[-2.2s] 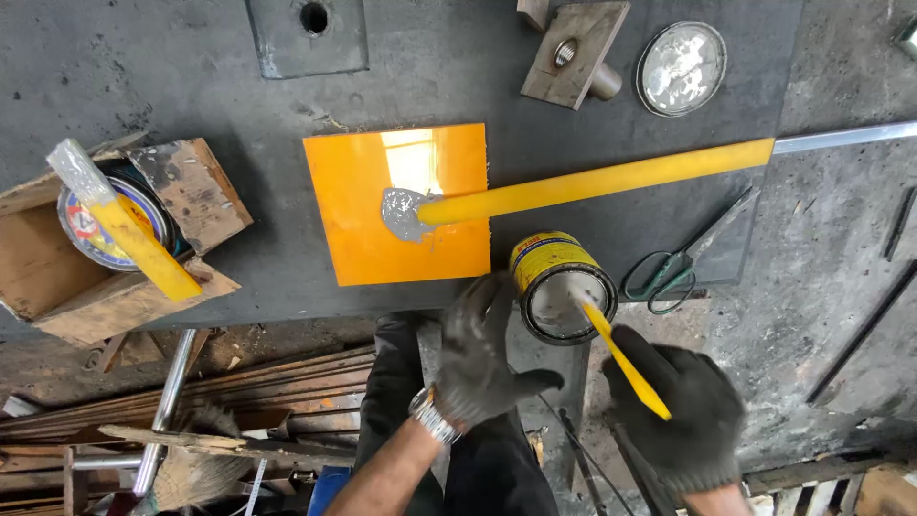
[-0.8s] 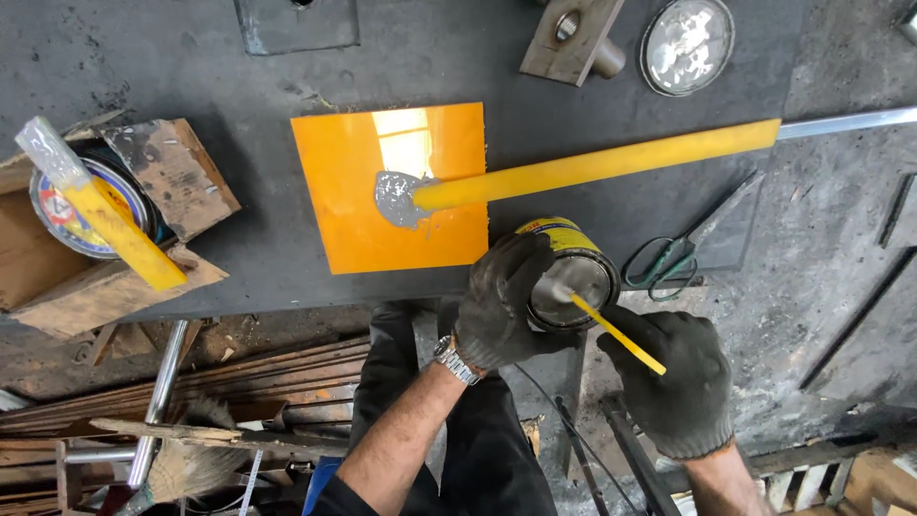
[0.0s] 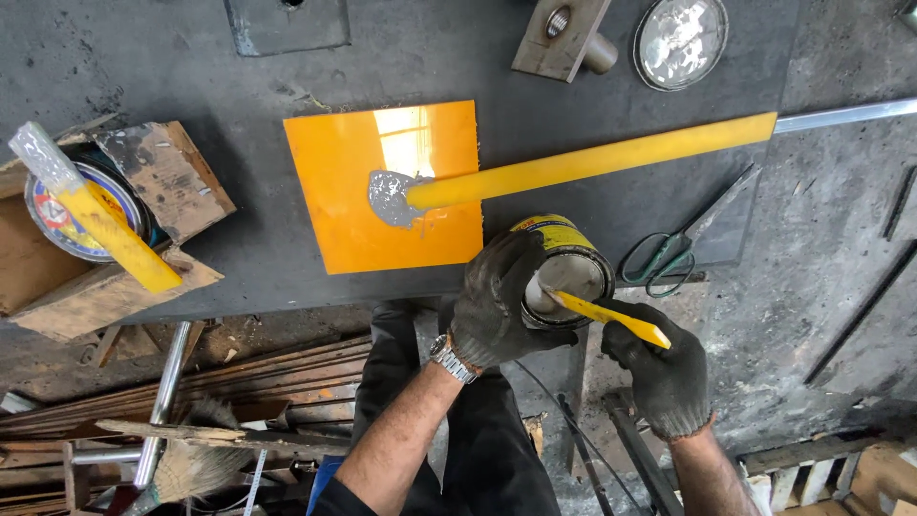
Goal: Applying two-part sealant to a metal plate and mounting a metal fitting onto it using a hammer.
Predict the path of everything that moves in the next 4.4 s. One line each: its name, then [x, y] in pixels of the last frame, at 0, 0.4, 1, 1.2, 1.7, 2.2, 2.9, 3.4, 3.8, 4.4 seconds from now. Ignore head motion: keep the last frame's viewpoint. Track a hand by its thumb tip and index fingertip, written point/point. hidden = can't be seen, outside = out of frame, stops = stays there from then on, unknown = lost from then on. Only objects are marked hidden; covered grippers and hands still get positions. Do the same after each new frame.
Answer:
yellow sealant can (part B): [560, 271] [562, 274] [545, 344] [469, 331] [364, 266] [335, 223] [331, 219] [329, 223] [327, 227] [332, 236]
short yellow spatula: [605, 315] [611, 308] [630, 382] [533, 366] [408, 329] [399, 278] [414, 260] [427, 266] [447, 270] [427, 275]
left hand: [572, 338]/[543, 243] [508, 297]/[504, 257] [514, 392]/[486, 299] [463, 390]/[410, 287] [353, 325]/[291, 240] [373, 290]/[232, 227] [346, 280]/[248, 215] [347, 284]/[247, 225] [327, 284]/[254, 229] [320, 292]/[272, 235]
right hand: [618, 327]/[610, 305] [612, 315]/[617, 275] [628, 374]/[614, 338] [517, 372]/[502, 334] [429, 355]/[421, 322] [415, 298]/[420, 272] [446, 262]/[439, 258] [478, 281]/[466, 277] [507, 289]/[492, 284] [479, 305]/[469, 268]

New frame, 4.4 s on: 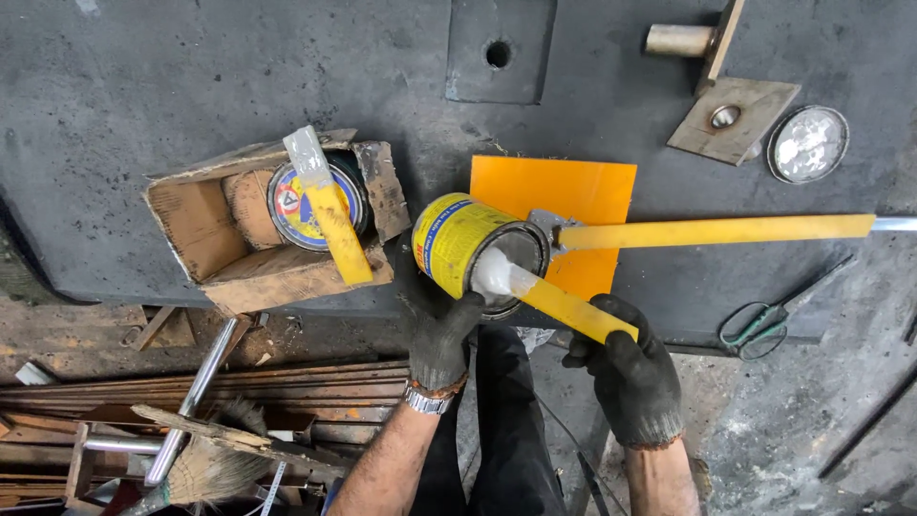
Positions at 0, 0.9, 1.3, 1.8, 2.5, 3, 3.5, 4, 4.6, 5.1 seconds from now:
yellow sealant can (part B): [479, 254] [475, 249] [475, 248] [476, 247] [482, 249] [483, 233] [479, 190] [417, 118] [424, 118] [424, 118]
short yellow spatula: [559, 302] [547, 293] [541, 299] [551, 298] [600, 333] [594, 310] [600, 286] [599, 262] [557, 312] [550, 312]
left hand: [474, 302]/[413, 245] [478, 298]/[399, 244] [486, 300]/[402, 239] [481, 300]/[402, 243] [468, 287]/[414, 240] [448, 260]/[428, 223] [446, 221]/[431, 178] [377, 120]/[403, 131] [572, 331]/[570, 327] [556, 325]/[563, 330]
right hand: [615, 337]/[596, 302] [603, 320]/[587, 308] [554, 340]/[575, 287] [570, 326]/[554, 322] [664, 366]/[613, 374] [649, 345]/[609, 359] [657, 327]/[610, 334] [649, 301]/[607, 304] [585, 363]/[566, 349] [647, 266]/[652, 218]

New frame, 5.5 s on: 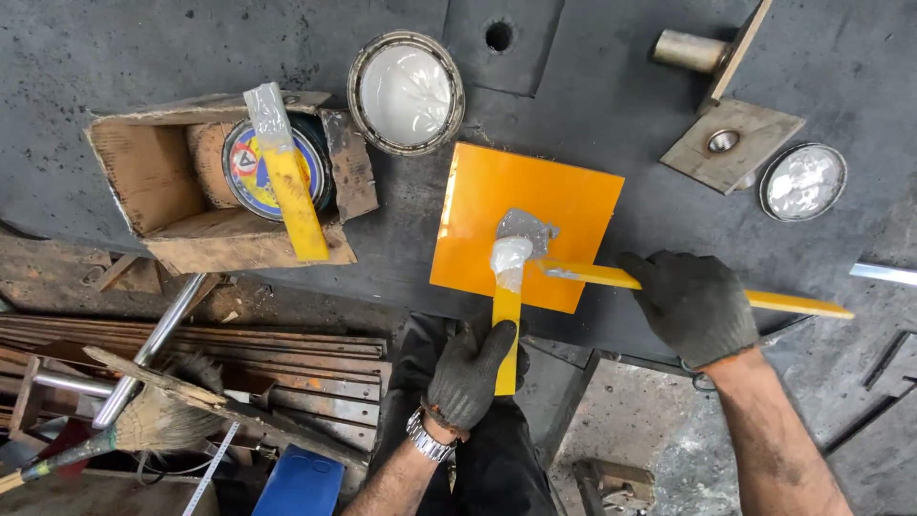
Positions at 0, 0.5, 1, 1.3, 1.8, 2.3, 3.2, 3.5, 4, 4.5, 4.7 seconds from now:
short yellow spatula: [507, 315] [512, 314] [514, 315] [516, 314] [521, 318] [506, 310] [503, 301] stops
long yellow mixing stick: [695, 290] [679, 307] [668, 315] [669, 329] [668, 335] [662, 327] [664, 355] [668, 367] [682, 356] [674, 351] [654, 360]
left hand: [511, 329]/[522, 326] [516, 326]/[530, 326] [519, 326]/[528, 327] [520, 330]/[530, 329] [527, 334]/[532, 340] [512, 326]/[522, 330] [503, 336]/[490, 316] [506, 321]/[489, 306] [505, 324]/[486, 292] stops
right hand: [634, 286]/[621, 261] [601, 291]/[603, 253] [587, 293]/[591, 266] [587, 302]/[590, 280] [584, 304]/[593, 280] [584, 289]/[589, 273] [605, 299]/[605, 287] [584, 326]/[593, 303] [584, 312]/[596, 300] [582, 301]/[592, 288] [573, 318]/[582, 300]

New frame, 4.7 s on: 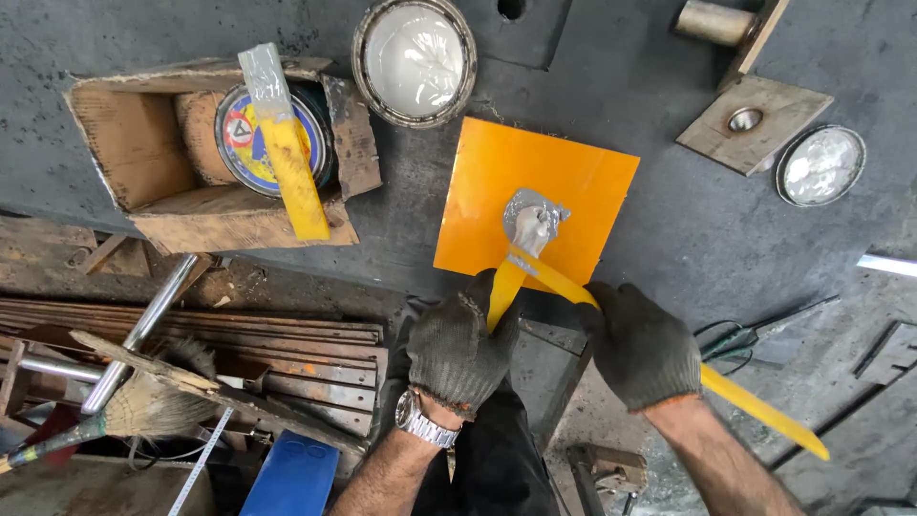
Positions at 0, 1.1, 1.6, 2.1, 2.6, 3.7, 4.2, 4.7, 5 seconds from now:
short yellow spatula: [507, 284] [495, 282] [480, 285] [486, 276] [474, 282] [486, 289] [479, 277] [482, 270] [450, 278]
long yellow mixing stick: [668, 351] [707, 355] [715, 363] [709, 365] [730, 373] [690, 279] [683, 278] [709, 273] [729, 277]
left hand: [517, 310]/[495, 278] [454, 320]/[478, 271] [460, 306]/[472, 278] [459, 314]/[478, 269] [441, 302]/[442, 276] [482, 311]/[457, 317] [455, 293]/[452, 272] [460, 285]/[459, 260] [442, 299]/[417, 275]
right hand: [584, 307]/[592, 290] [605, 288]/[614, 282] [592, 311]/[604, 298] [609, 299]/[616, 292] [620, 292]/[628, 289] [630, 284]/[632, 239] [622, 290]/[624, 245] [624, 284]/[633, 243] [620, 283]/[638, 238]

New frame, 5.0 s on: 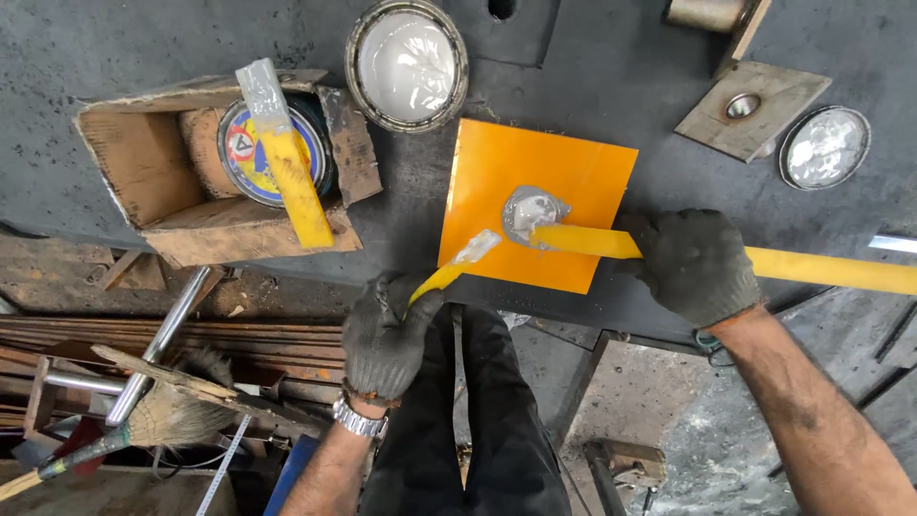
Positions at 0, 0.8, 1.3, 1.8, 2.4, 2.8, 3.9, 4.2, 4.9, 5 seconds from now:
yellow sealant can (part B): [405, 66] [405, 66] [405, 66] [405, 66] [405, 66] [385, 86] [150, 196] [183, 191] [216, 175] [216, 175]
round can lid with blue top: [824, 148] [836, 129] [551, 131] [430, 89] [408, 82] [396, 78] [155, 184] [181, 190] [207, 173] [207, 173]
short yellow spatula: [446, 274] [446, 300] [430, 315] [394, 306] [373, 300] [322, 319] [220, 348] [214, 346] [147, 194] [173, 192]
long yellow mixing stick: [728, 259] [688, 235] stops
left hand: [439, 296]/[413, 273] [441, 327]/[434, 309] [428, 339]/[428, 328] [397, 331]/[397, 318] [375, 328]/[379, 319] [330, 343]/[341, 331] [237, 365]/[262, 360] [231, 366]/[255, 360] [185, 208]/[165, 189] [217, 205]/[186, 185]
right hand: [618, 271]/[634, 225] [787, 162]/[890, 106] [564, 164]/[593, 73] [441, 150]/[459, 61] [345, 73]/[337, 20] [374, 133]/[371, 10] [145, 258]/[59, 132] [162, 246]/[109, 149] [406, 388]/[406, 353] [450, 369]/[461, 359]

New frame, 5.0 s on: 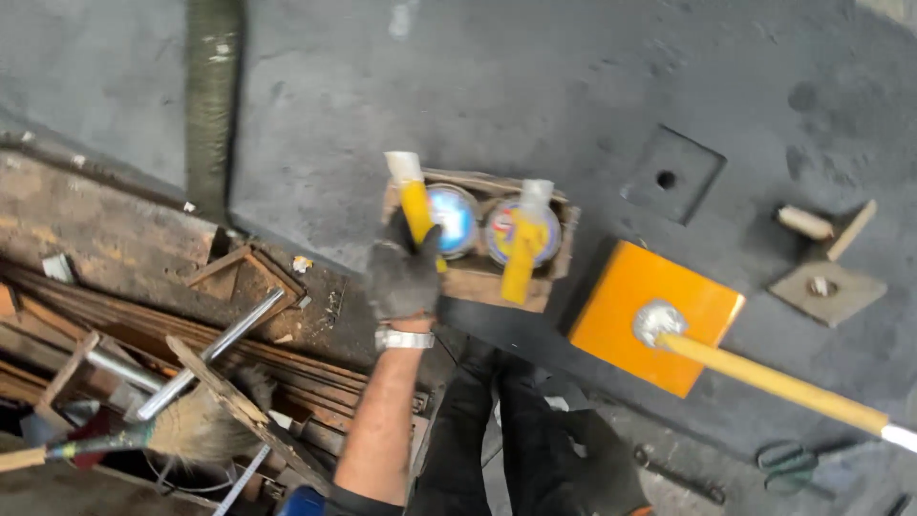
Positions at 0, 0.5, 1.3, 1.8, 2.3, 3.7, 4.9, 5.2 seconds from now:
short yellow spatula: [415, 209] [419, 188] stops
long yellow mixing stick: [771, 381] [743, 387] [801, 461] [781, 444] [757, 455] [769, 448] [823, 366] [819, 364]
left hand: [442, 229]/[416, 207] [511, 334]/[494, 335] [607, 350]/[603, 280] [607, 348]/[605, 280] [606, 350]/[608, 280] [613, 345]/[604, 274] [613, 361]/[608, 285] [610, 361]/[605, 287]
right hand: [544, 425]/[549, 420] [712, 383]/[679, 383] [692, 389]/[701, 361] [690, 375]/[698, 354] [689, 369]/[698, 348] [709, 355]/[716, 335] [764, 337]/[725, 347] [745, 362]/[716, 379]

